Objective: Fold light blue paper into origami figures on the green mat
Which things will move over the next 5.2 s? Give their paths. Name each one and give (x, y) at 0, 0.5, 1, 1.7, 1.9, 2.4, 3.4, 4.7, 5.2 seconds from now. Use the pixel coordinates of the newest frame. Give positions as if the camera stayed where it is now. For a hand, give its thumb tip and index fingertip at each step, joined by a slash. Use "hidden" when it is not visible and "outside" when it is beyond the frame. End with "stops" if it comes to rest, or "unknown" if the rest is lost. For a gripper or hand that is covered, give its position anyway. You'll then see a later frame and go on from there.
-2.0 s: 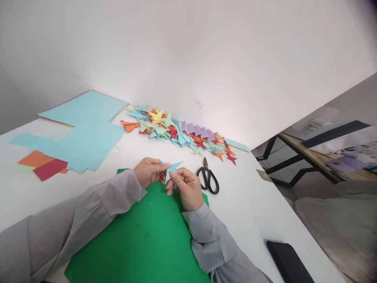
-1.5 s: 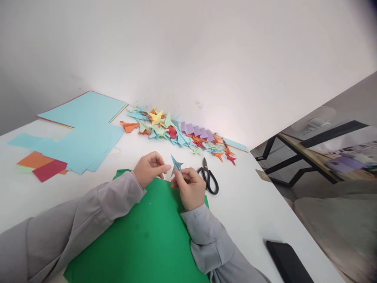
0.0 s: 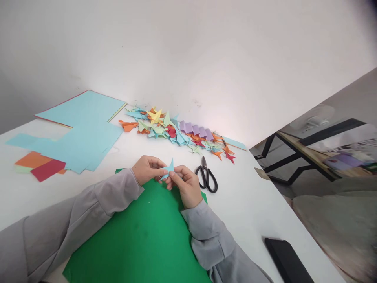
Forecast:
light blue origami figure: (169, 170) (169, 170) (168, 173) (169, 175) (169, 177) (171, 177) (169, 178) (171, 176) (169, 174)
left hand: (173, 173)/(168, 171) (172, 173)/(169, 168) (172, 174)/(170, 169) (173, 176)/(170, 172) (172, 176)/(170, 172) (174, 178)/(171, 173) (174, 178)/(171, 178) (173, 178)/(166, 178) (172, 176)/(168, 175)

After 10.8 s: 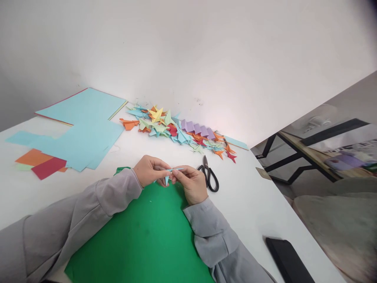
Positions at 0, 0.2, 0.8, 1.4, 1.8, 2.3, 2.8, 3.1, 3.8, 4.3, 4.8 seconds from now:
light blue origami figure: (168, 174) (169, 174) (167, 175) (167, 176) (165, 175) (163, 176) stops

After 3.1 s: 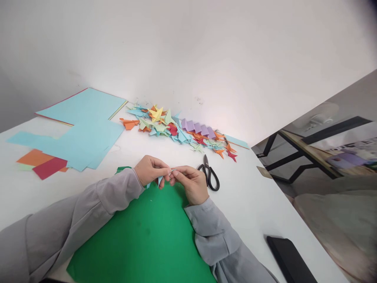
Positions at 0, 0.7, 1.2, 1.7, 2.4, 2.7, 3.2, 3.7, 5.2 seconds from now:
light blue origami figure: (163, 176) (162, 177) (163, 176) (164, 178) (170, 172) (171, 174) stops
left hand: (173, 172)/(170, 177) (173, 172)/(171, 176) (171, 172)/(170, 175) (174, 175)/(171, 177) (178, 169)/(173, 171) (178, 173)/(174, 172) (179, 172)/(174, 173) (180, 175)/(174, 177) (179, 171)/(171, 176)
right hand: (173, 172)/(171, 172) (172, 169)/(171, 172) (176, 168)/(170, 172) (173, 170)/(173, 175) (180, 165)/(181, 170) (178, 167)/(177, 170) (178, 167)/(179, 174) (174, 172)/(176, 177) (175, 171)/(176, 173)

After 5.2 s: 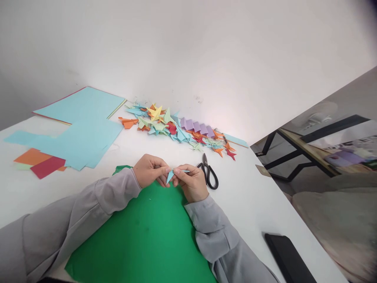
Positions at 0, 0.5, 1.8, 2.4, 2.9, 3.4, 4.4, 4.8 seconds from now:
light blue origami figure: (171, 174) (172, 170) (173, 175) (170, 164) (170, 167) (172, 168) (169, 172) (167, 174)
left hand: (178, 169)/(170, 175) (176, 168)/(170, 172) (175, 176)/(174, 173) (173, 168)/(167, 163) (174, 173)/(168, 170) (174, 170)/(170, 166) (173, 168)/(169, 171) (174, 168)/(166, 173)
right hand: (174, 170)/(175, 172) (181, 163)/(176, 171) (175, 167)/(178, 175) (169, 169)/(173, 169) (167, 172)/(172, 173) (169, 170)/(171, 174) (163, 174)/(167, 178) (161, 177)/(165, 180)

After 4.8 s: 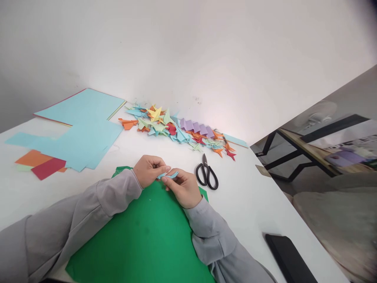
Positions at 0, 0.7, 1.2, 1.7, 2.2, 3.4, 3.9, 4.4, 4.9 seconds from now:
light blue origami figure: (167, 175) (172, 167) (169, 170) (169, 171) (171, 174) (174, 169) (177, 167) (174, 168) (173, 168)
left hand: (173, 169)/(166, 174) (175, 171)/(170, 169) (174, 173)/(171, 172) (170, 173)/(170, 174) (173, 176)/(170, 175) (173, 161)/(168, 172) (171, 160)/(168, 161) (176, 171)/(170, 164) (175, 170)/(170, 169)
right hand: (161, 178)/(165, 181) (171, 170)/(173, 173) (169, 171)/(172, 173) (170, 171)/(172, 174) (174, 169)/(174, 174) (170, 171)/(173, 175) (173, 169)/(177, 173) (170, 170)/(174, 174) (172, 171)/(173, 170)

